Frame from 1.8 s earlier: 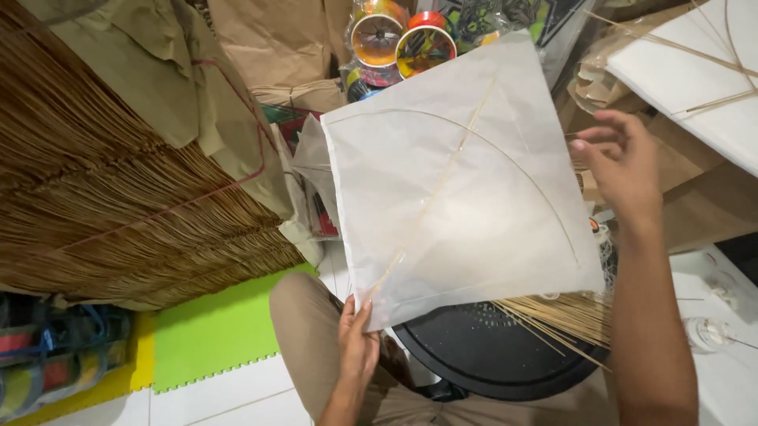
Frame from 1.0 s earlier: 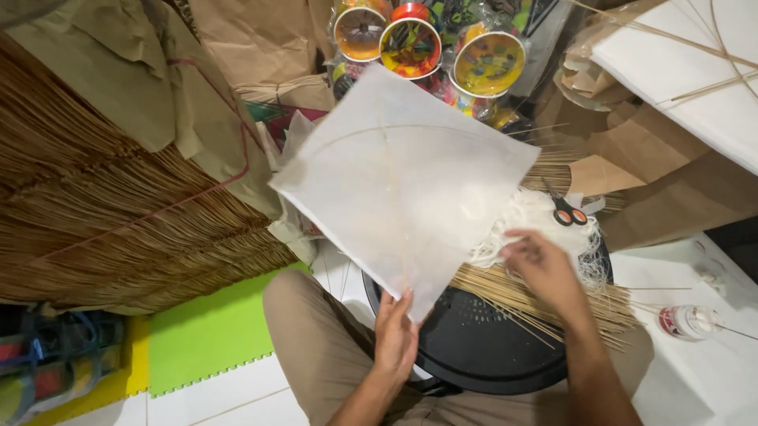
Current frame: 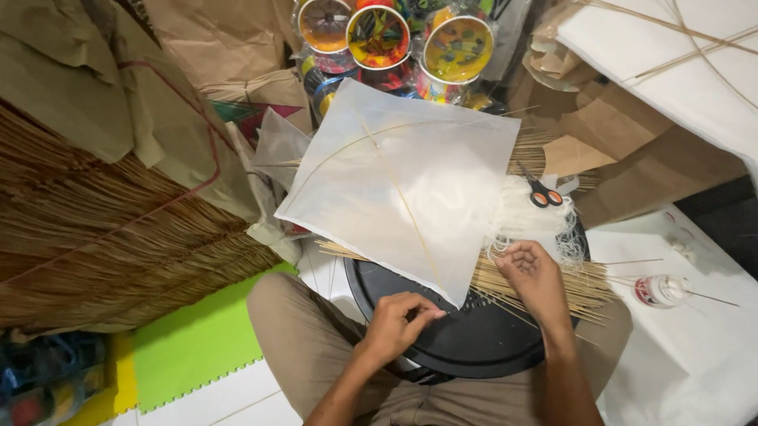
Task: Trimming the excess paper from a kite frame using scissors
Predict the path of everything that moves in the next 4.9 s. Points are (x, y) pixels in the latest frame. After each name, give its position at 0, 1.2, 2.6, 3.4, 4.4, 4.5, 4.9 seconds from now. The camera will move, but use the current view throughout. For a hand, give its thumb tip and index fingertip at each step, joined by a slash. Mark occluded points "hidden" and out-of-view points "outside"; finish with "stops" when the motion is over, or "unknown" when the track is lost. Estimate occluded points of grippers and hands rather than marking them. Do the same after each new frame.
black and orange scissors: (539, 189) (562, 177) (554, 227) (538, 311) stops
left hand: (439, 315)/(434, 313) (440, 291)/(455, 275) (463, 290)/(474, 285) (483, 280)/(491, 274) (486, 284)/(494, 280) stops
right hand: (498, 265)/(504, 254) (544, 210)/(553, 204) (528, 260)/(527, 240) (501, 344)/(491, 323) (500, 338)/(490, 338) stops

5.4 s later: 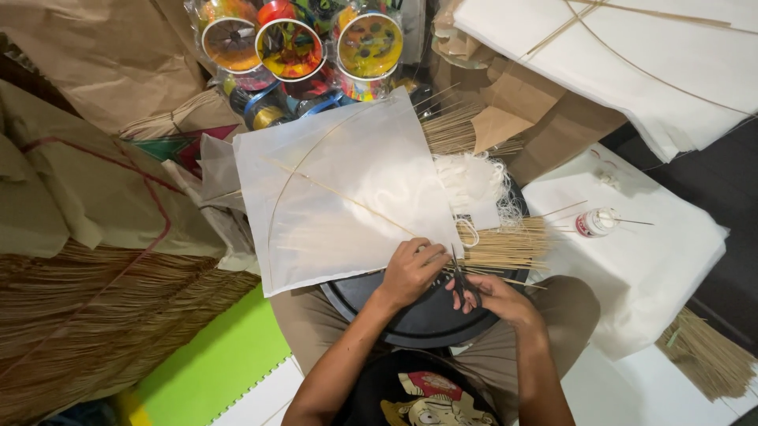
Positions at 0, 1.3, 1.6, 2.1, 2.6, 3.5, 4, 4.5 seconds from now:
black and orange scissors: (459, 279) (461, 278) (461, 276) (461, 273) (463, 271) (463, 266) stops
left hand: (448, 259)/(449, 256) (449, 260)/(451, 259) (449, 261)/(451, 259) (452, 263)/(452, 261) (452, 264)/(454, 263) (457, 268)/(458, 268) (460, 270)/(460, 270) (461, 273)/(462, 273)
right hand: (460, 292)/(454, 301) (460, 290)/(460, 295) (459, 290)/(459, 295) (461, 286)/(460, 291) (462, 285)/(459, 288) (461, 281)/(459, 281) stops

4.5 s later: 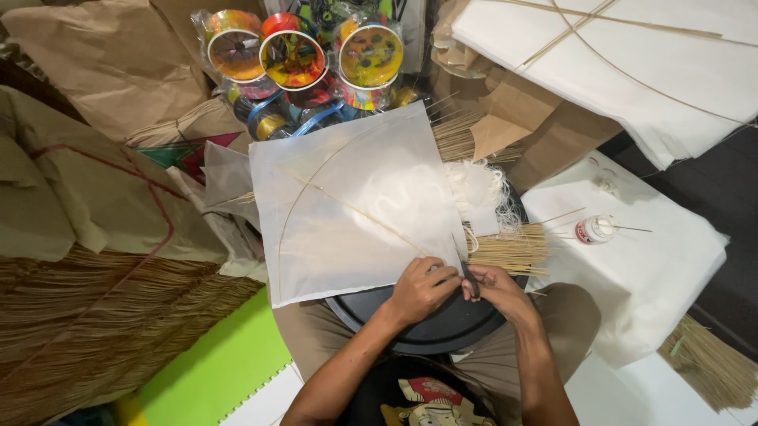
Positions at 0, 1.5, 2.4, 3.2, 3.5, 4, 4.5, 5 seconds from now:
left hand: (461, 279)/(462, 279) (466, 285)/(463, 288) (476, 232)/(481, 229) (467, 241)/(469, 238) (468, 241)/(469, 238) (471, 242)/(471, 238) (473, 237)/(473, 235) (474, 236)/(473, 235)

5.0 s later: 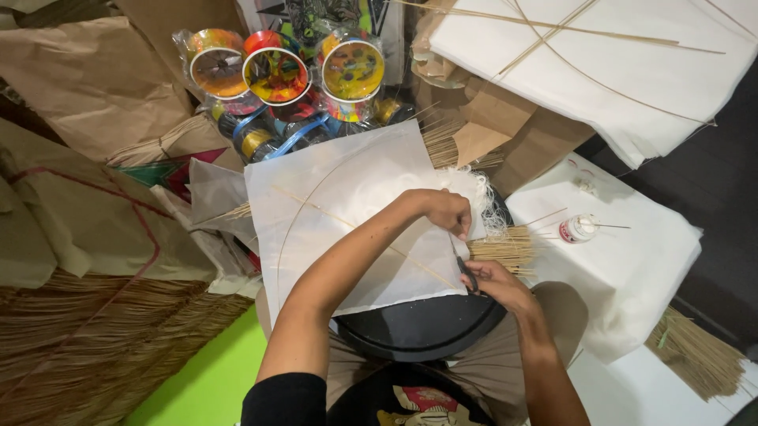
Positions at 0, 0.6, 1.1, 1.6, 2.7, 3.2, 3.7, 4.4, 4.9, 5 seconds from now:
black and orange scissors: (464, 270) (465, 266) (465, 265) (465, 262) (466, 257) (465, 253) stops
left hand: (462, 240)/(461, 239) (461, 240)/(460, 238) (465, 239)/(462, 236) (462, 229)/(460, 223) (461, 231)/(461, 227) (463, 230)/(462, 225) (465, 229)/(464, 225) (460, 218)/(458, 214) stops
right hand: (461, 282)/(455, 278) (462, 280)/(456, 272) (461, 277)/(459, 275) (461, 276)/(457, 273) (462, 271)/(457, 263) (461, 266)/(457, 262) (463, 263)/(459, 259) stops

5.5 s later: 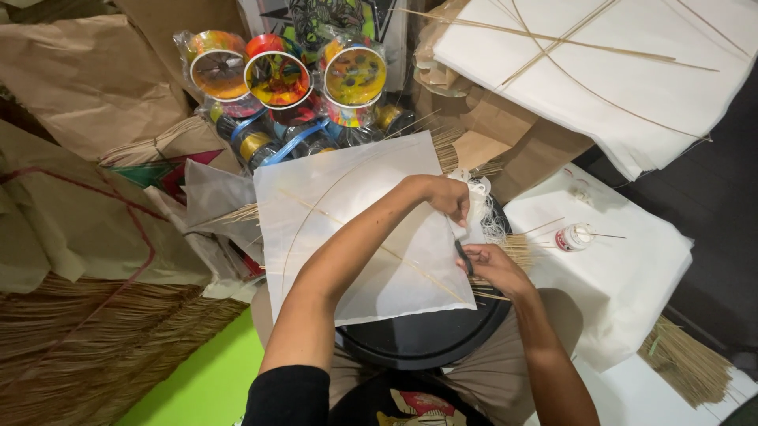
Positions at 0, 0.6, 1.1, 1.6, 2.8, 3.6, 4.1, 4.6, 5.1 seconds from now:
left hand: (461, 227)/(459, 223) (463, 229)/(461, 225) (469, 226)/(467, 219) (462, 224)/(462, 220) (464, 226)/(464, 222) (463, 220)/(463, 216) (464, 219)/(465, 216) (467, 219)/(466, 217) (449, 159)/(450, 140)
right hand: (459, 265)/(453, 259) (457, 264)/(452, 259) (457, 262)/(451, 257) (456, 259)/(451, 257) (455, 257)/(450, 253) (454, 258)/(450, 254) (454, 253)/(450, 251) stops

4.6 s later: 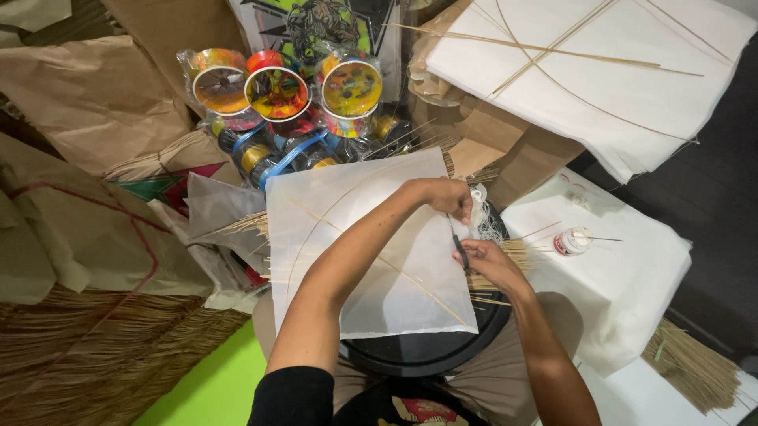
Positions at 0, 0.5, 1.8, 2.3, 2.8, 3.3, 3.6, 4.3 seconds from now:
left hand: (465, 224)/(464, 221) (447, 165)/(447, 146) (424, 158)/(416, 156) (422, 157)/(417, 157) (419, 157)/(415, 157) (419, 159)/(412, 159) stops
right hand: (454, 256)/(452, 255) (454, 254)/(451, 253) (455, 260)/(451, 253) (456, 258)/(451, 253) (458, 257)/(452, 252) (458, 258)/(453, 250) (468, 260)/(458, 254) (473, 259)/(468, 268)

